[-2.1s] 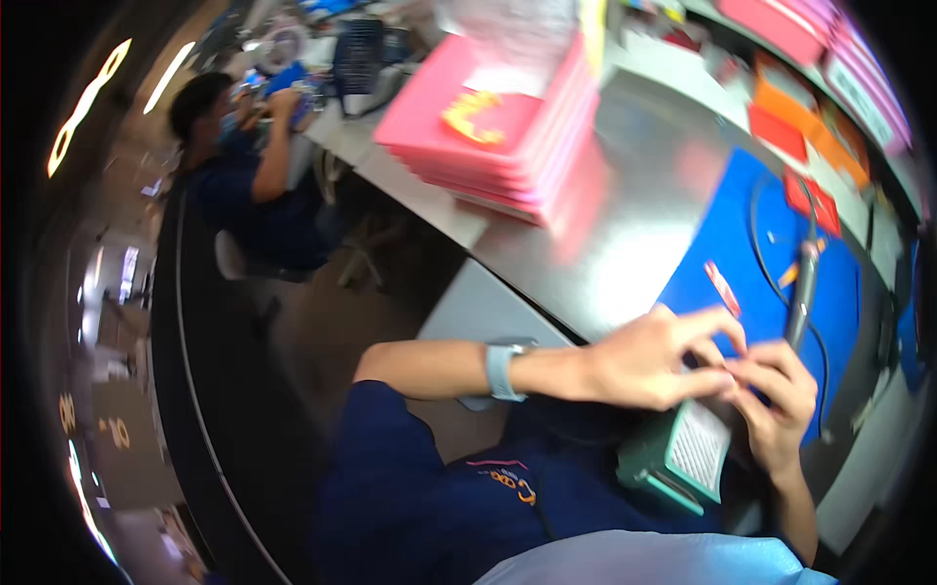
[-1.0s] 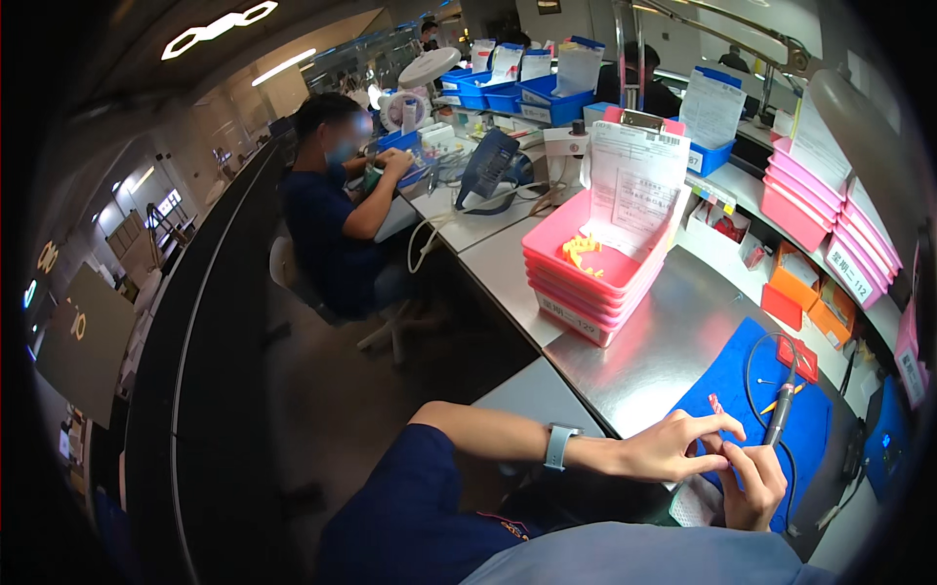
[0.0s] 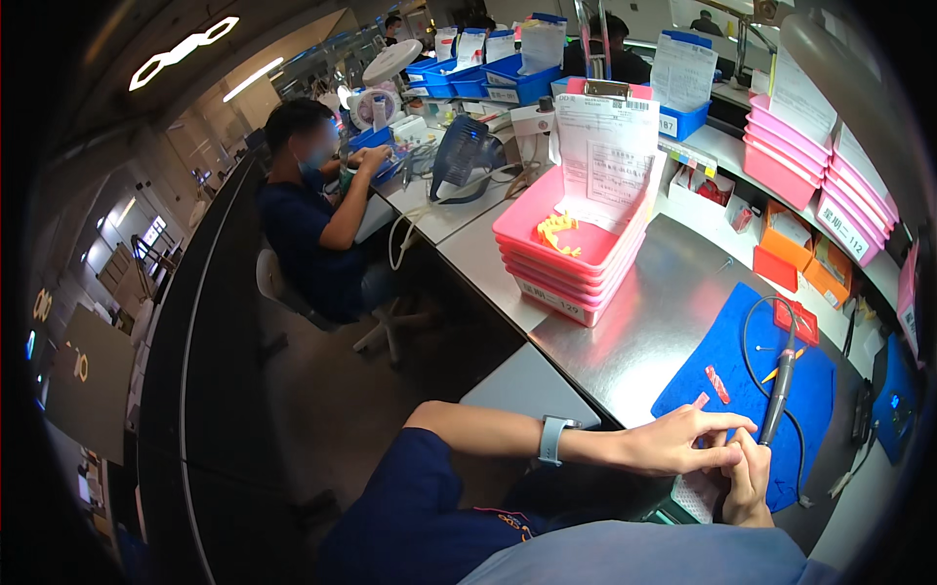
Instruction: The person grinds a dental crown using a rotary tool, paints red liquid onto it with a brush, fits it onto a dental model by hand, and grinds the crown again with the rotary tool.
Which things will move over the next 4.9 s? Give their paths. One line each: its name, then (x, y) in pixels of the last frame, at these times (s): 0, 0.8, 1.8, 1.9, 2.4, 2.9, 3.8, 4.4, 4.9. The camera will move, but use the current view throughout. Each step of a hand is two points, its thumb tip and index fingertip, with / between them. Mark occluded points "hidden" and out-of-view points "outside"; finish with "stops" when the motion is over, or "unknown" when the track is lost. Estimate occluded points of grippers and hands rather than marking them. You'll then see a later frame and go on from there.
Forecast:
small ivory dental crown: hidden hidden (719, 452) (719, 453) (709, 466) (718, 460) (748, 406) (742, 440) (737, 435)
right hand: (730, 445)/(718, 465) (722, 452)/(735, 449) (708, 459)/(722, 464) (703, 464)/(716, 467) (701, 469)/(715, 470) (705, 463)/(720, 473) (733, 414)/(742, 418) (728, 445)/(741, 445) (724, 438)/(738, 440)

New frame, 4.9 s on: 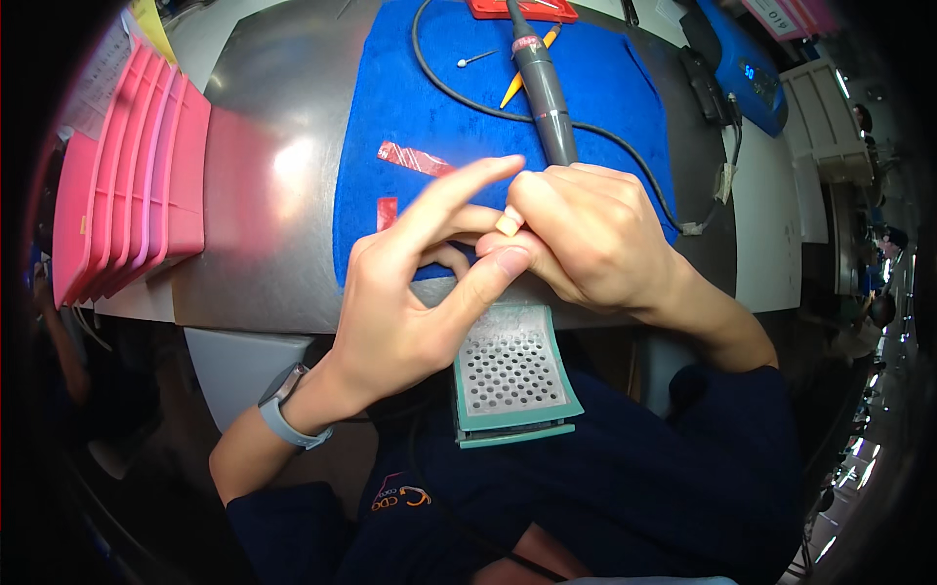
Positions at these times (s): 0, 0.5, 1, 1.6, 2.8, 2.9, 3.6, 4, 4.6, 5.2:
small ivory dental crown: (514, 216) (499, 219) (509, 230) (559, 186) (510, 226) (513, 228) (487, 219) (500, 244) (468, 219) (467, 222)
small red-tipped tooth die: (505, 227) (485, 222) (494, 232) (466, 202) hidden hidden hidden hidden hidden hidden
gray corded rotary tool: (545, 98) (545, 98) (545, 98) (545, 98) (545, 98) (545, 98) (545, 98) (604, 70) (629, 173) (634, 191)
left hand: (517, 257)/(511, 179) (469, 229)/(467, 208) (482, 241)/(480, 223) (453, 213)/(440, 198) (479, 261)/(478, 212) (478, 261)/(478, 213) (473, 237)/(468, 200) (479, 256)/(487, 227) (453, 230)/(447, 195) (458, 234)/(457, 198)
right hand: (493, 237)/(521, 222) (506, 240)/(512, 205) (519, 233)/(516, 209) (570, 189)/(530, 171) (520, 242)/(508, 204) (519, 242)/(509, 205) (552, 168)/(592, 151) (636, 88)/(612, 130) (610, 162)/(521, 156) (568, 194)/(515, 194)

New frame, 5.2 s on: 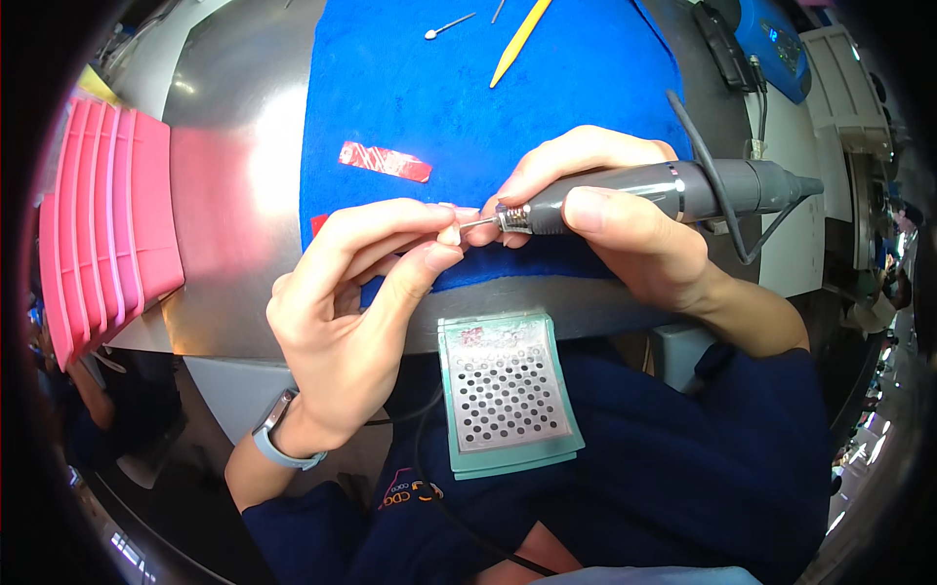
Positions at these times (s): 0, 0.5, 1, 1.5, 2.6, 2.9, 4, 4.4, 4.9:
right hand: (569, 204)/(503, 202) (569, 212)/(499, 200) (570, 212)/(499, 200) (568, 212)/(497, 205) (578, 202)/(504, 192) (568, 221)/(496, 208) (572, 222)/(500, 214) (568, 222)/(500, 215) (597, 200)/(514, 192)

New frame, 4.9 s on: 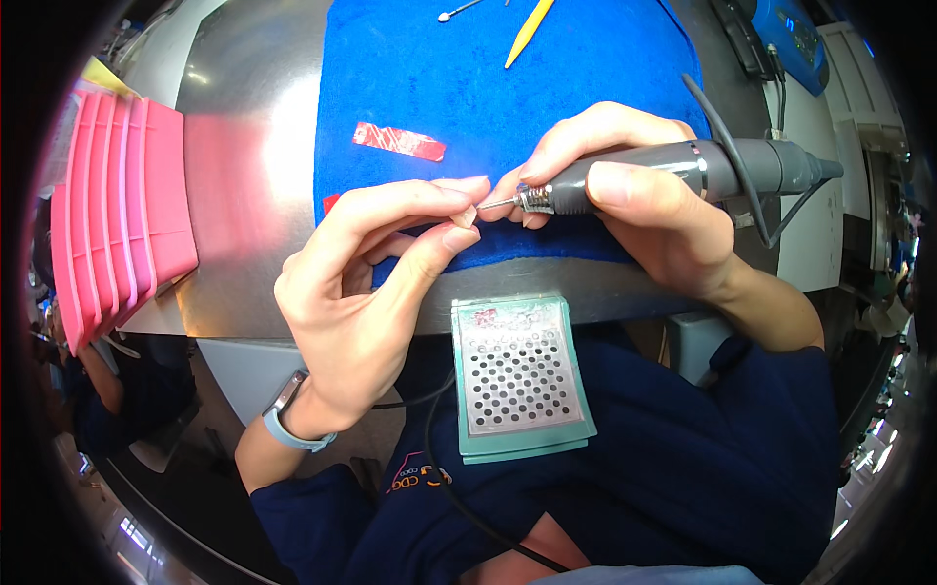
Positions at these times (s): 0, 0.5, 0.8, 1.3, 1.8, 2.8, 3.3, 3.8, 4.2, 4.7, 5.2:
small ivory dental crown: (464, 216) (468, 220) (470, 219) (471, 220) (471, 225) (478, 228) (481, 229) stops
gray corded rotary tool: (675, 173) (674, 184) (675, 184) (678, 179) (675, 189) (675, 191) (675, 189) (673, 188) (673, 186) (675, 184) (677, 179)
left hand: (446, 231)/(438, 190) (457, 232)/(447, 191) (456, 232)/(449, 195) (457, 236)/(451, 199) (450, 239)/(442, 207) (452, 239)/(447, 220) (452, 240)/(447, 226) stops
right hand: (612, 177)/(527, 170) (592, 195)/(519, 183) (585, 203)/(513, 190) (589, 201)/(521, 189) (583, 205)/(516, 193) (584, 204)/(521, 195) (583, 201)/(521, 198) (575, 210)/(521, 207) (582, 206)/(522, 202) (581, 204)/(527, 205) (583, 207)/(528, 208)

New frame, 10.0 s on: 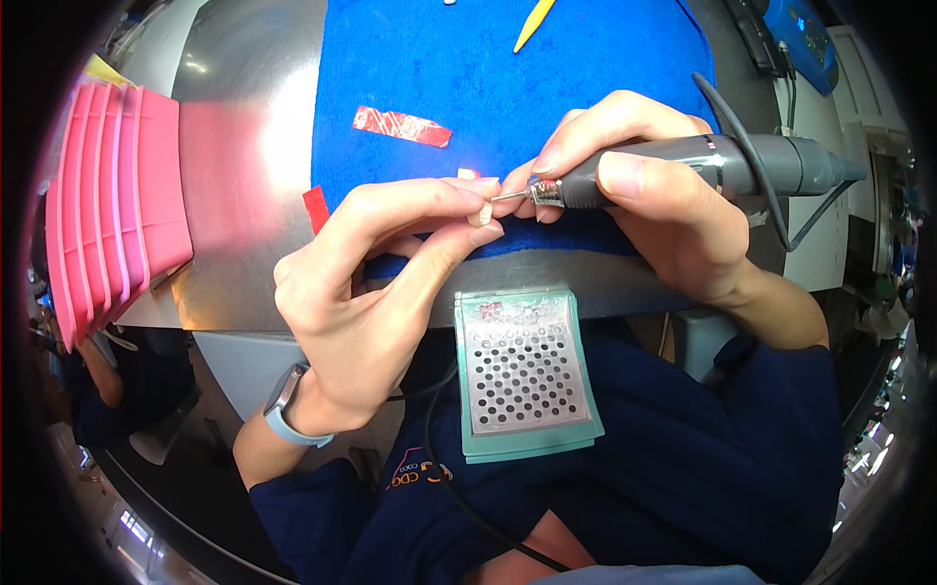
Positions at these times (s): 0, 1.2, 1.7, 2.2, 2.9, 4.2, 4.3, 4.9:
left hand: (455, 228)/(447, 200) (457, 229)/(444, 215) (457, 231)/(444, 217) (457, 229)/(440, 214) (461, 230)/(448, 215) (459, 233)/(446, 223) unknown
right hand: (610, 170)/(540, 176) (596, 200)/(536, 199) (592, 197)/(534, 201) (598, 186)/(537, 192) (595, 197)/(539, 202) (594, 189)/(539, 190) stops

